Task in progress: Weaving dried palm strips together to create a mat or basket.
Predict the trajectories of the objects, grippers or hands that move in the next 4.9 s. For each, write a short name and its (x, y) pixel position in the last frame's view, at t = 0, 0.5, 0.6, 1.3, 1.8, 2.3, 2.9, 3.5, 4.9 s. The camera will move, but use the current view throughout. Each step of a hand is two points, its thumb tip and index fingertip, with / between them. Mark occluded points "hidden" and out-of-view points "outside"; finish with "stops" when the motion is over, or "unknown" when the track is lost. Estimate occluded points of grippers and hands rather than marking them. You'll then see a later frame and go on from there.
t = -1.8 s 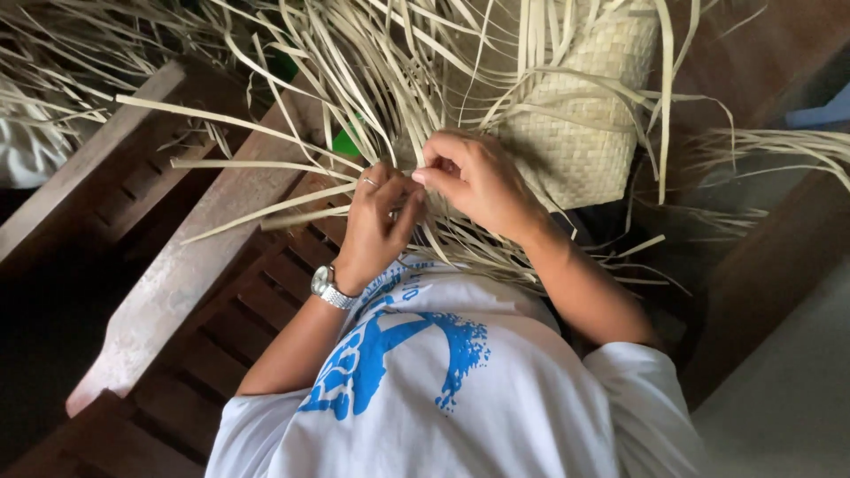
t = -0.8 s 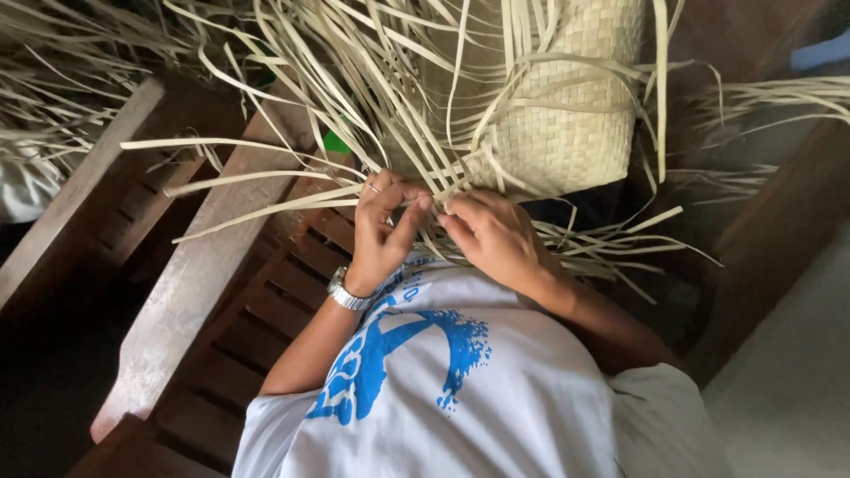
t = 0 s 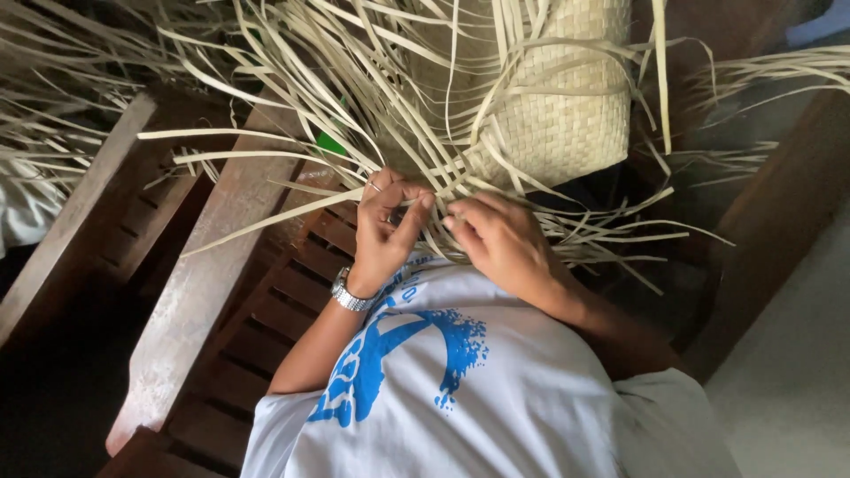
partly woven palm basket with loose strips: (515, 93) (523, 87) (522, 81) (529, 83) (522, 79) (534, 81) (530, 88) (506, 76) (533, 81)
left hand: (430, 195)/(430, 198) (447, 208)/(438, 208) (440, 199)/(429, 204) (426, 182)/(422, 198) (436, 188)/(427, 199) (447, 190)/(426, 203) (438, 182)/(447, 186) (446, 194)/(422, 205) (457, 175)/(456, 173)
right hand: (446, 216)/(451, 214) (428, 194)/(426, 197) (411, 186)/(414, 177) (430, 179)/(447, 195) (452, 204)/(459, 189) (446, 161)/(445, 174) (430, 201)/(446, 203) (457, 207)/(476, 197) (441, 164)/(452, 171)

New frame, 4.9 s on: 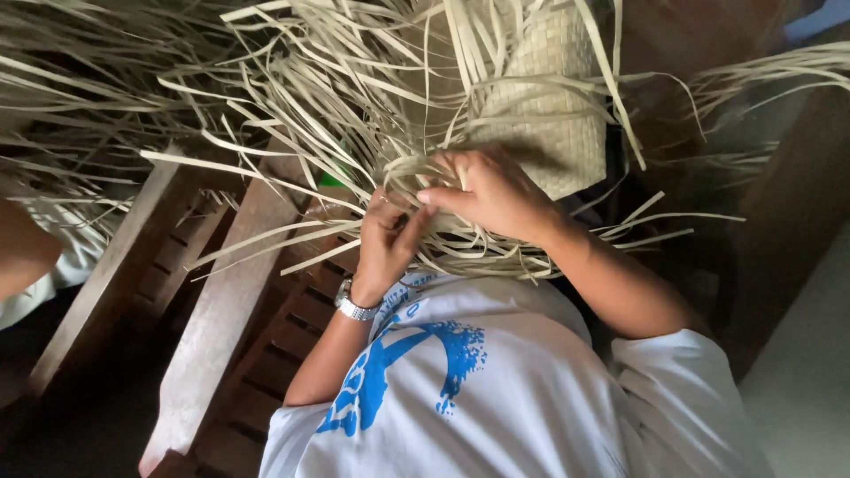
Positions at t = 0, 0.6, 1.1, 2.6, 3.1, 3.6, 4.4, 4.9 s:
partly woven palm basket with loose strips: (502, 112) (499, 120) (500, 118) (493, 122) (485, 121) (479, 125) (483, 117) (485, 138)
left hand: (439, 200)/(439, 198) (444, 208)/(431, 210) (449, 214)/(432, 229) (445, 209)/(437, 215) (439, 216)/(434, 198) (441, 188)/(421, 155) (282, 37)/(270, 23) (417, 281)/(416, 273)
right hand: (421, 192)/(432, 198) (455, 225)/(466, 230) (429, 212)/(430, 208) (734, 176)/(780, 163) (445, 198)/(420, 184) (438, 206)/(442, 195) (449, 214)/(453, 181) (417, 216)/(394, 187)

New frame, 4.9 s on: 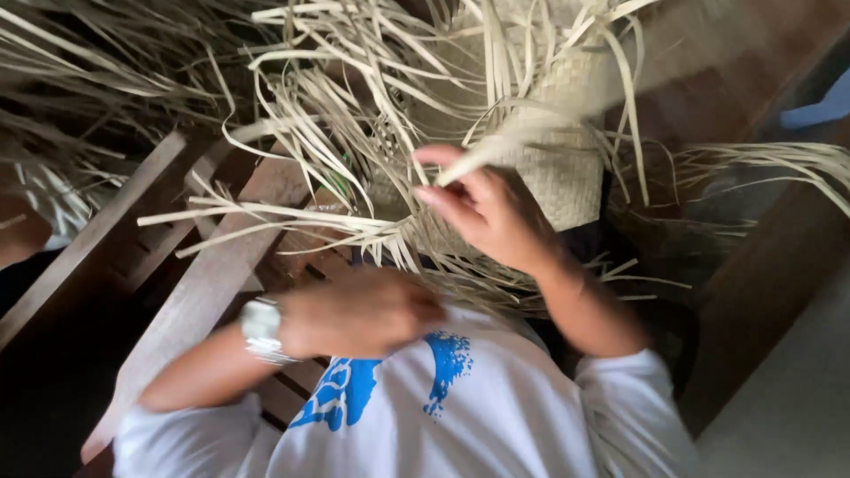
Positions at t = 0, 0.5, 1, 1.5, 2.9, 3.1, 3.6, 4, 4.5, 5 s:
partly woven palm basket with loose strips: (502, 141) (499, 134) (504, 133) (507, 137) (508, 142) (506, 140) (507, 127) (507, 127) (517, 121) (518, 127)
left hand: (407, 264)/(406, 258) (414, 201)/(396, 202) (418, 209)/(407, 208) (413, 205)/(411, 205) (412, 205)/(416, 210) (415, 212)/(415, 210) (423, 195)/(424, 193) (422, 196)/(421, 203) (432, 212)/(423, 214) (425, 194)/(421, 214)
right hand: (421, 201)/(407, 167) (434, 185)/(421, 174) (474, 191)/(476, 169) (547, 174)/(555, 169) (416, 236)/(427, 239) (414, 242)/(422, 241) (438, 225)/(444, 217) (432, 226)/(438, 222) (438, 166)/(444, 200) (420, 183)/(421, 184)

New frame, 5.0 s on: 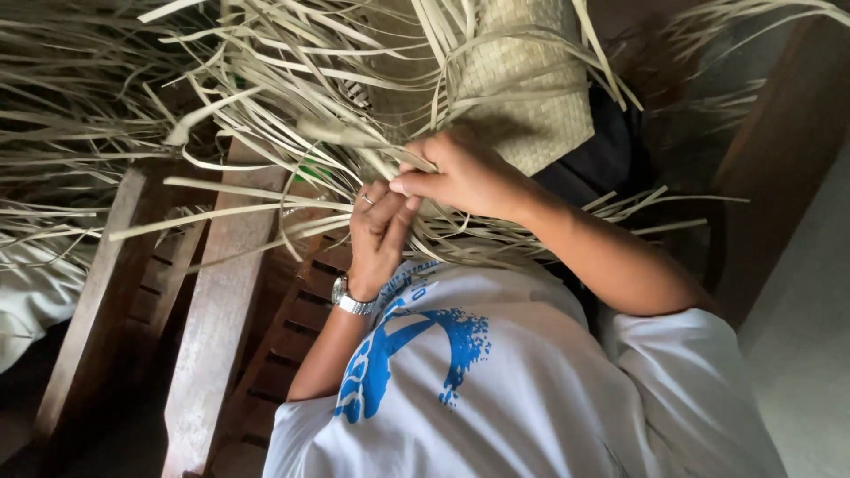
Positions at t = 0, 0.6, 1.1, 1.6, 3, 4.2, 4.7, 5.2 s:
partly woven palm basket with loose strips: (481, 90) (480, 95) (481, 92) (484, 88) (495, 88) (484, 94) (486, 103) (461, 112)
left hand: (411, 198)/(415, 215) (413, 191)/(400, 208) (435, 204)/(425, 207) (417, 197)/(424, 206) (427, 190)/(431, 208) (437, 190)/(426, 201) (448, 192)/(427, 226) (434, 191)/(420, 212)
right hand: (402, 191)/(403, 190) (438, 214)/(443, 209) (432, 193)/(441, 210) (412, 180)/(425, 195) (433, 172)/(439, 182) (463, 211)/(472, 225) (426, 137)/(426, 154) unknown

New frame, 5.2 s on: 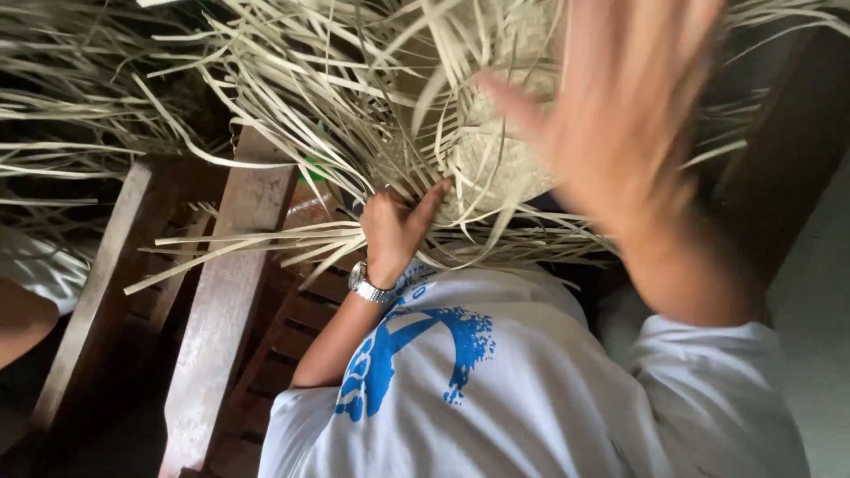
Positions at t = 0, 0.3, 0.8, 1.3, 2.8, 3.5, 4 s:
partly woven palm basket with loose strips: (475, 112) (483, 108) (491, 106) (507, 85) (504, 93) (493, 90) (489, 98)
left hand: (444, 191)/(428, 211) (443, 190)/(421, 232) (447, 197)/(435, 178) (464, 173)/(462, 154) (437, 168)/(431, 169) (418, 183)/(425, 158) (408, 191)/(413, 195)

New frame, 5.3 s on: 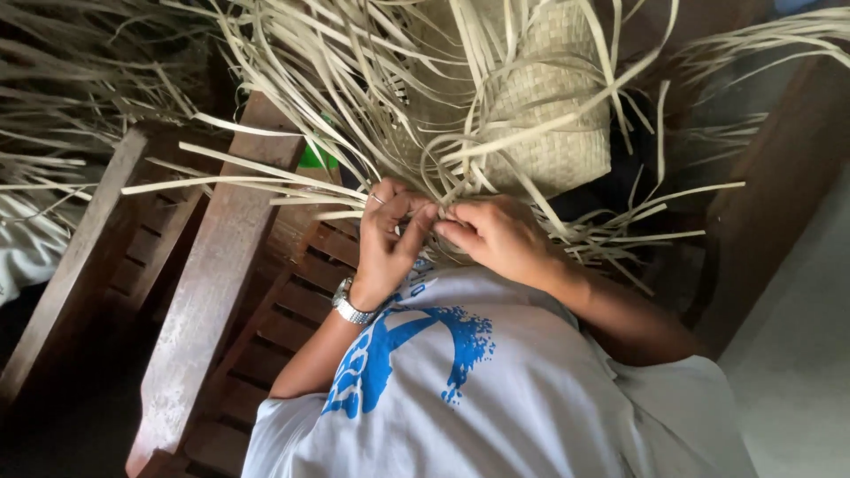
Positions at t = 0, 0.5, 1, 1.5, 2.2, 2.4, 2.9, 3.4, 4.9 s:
left hand: (433, 207)/(433, 211) (439, 207)/(432, 210) (432, 198)/(428, 209) (444, 204)/(432, 212) (443, 206)/(433, 218) (437, 198)/(434, 203) (453, 200)/(448, 211) (446, 198)/(444, 210) (443, 197)/(433, 200)
right hand: (442, 224)/(463, 233) (430, 181)/(415, 171) (433, 228)/(441, 225) (459, 221)/(473, 222) (439, 206)/(442, 191) (458, 186)/(445, 160) (454, 180)/(464, 169) (452, 238)/(461, 232) (439, 226)/(456, 228)

